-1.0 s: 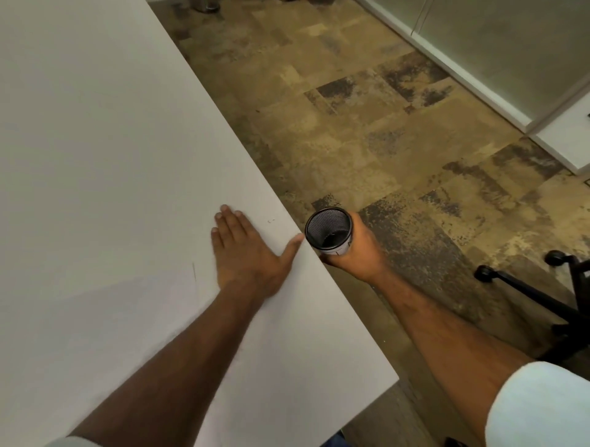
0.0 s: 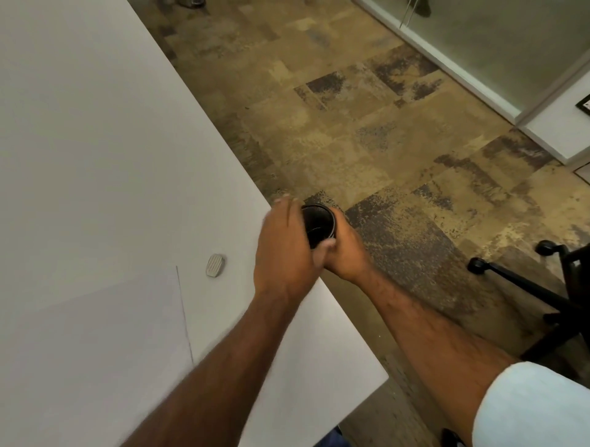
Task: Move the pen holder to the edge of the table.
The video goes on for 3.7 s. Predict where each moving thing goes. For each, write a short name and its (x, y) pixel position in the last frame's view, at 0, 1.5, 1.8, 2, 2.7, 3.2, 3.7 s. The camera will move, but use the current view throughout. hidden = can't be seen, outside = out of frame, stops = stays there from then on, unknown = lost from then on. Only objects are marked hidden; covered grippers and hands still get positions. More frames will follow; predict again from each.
black mesh pen holder with white label: (316, 228) hidden (324, 232) (334, 228) (234, 169) (184, 163) (186, 171)
white sheet of paper: (106, 369) (106, 369) (106, 369) (106, 369) (106, 397) (109, 368) (110, 362)

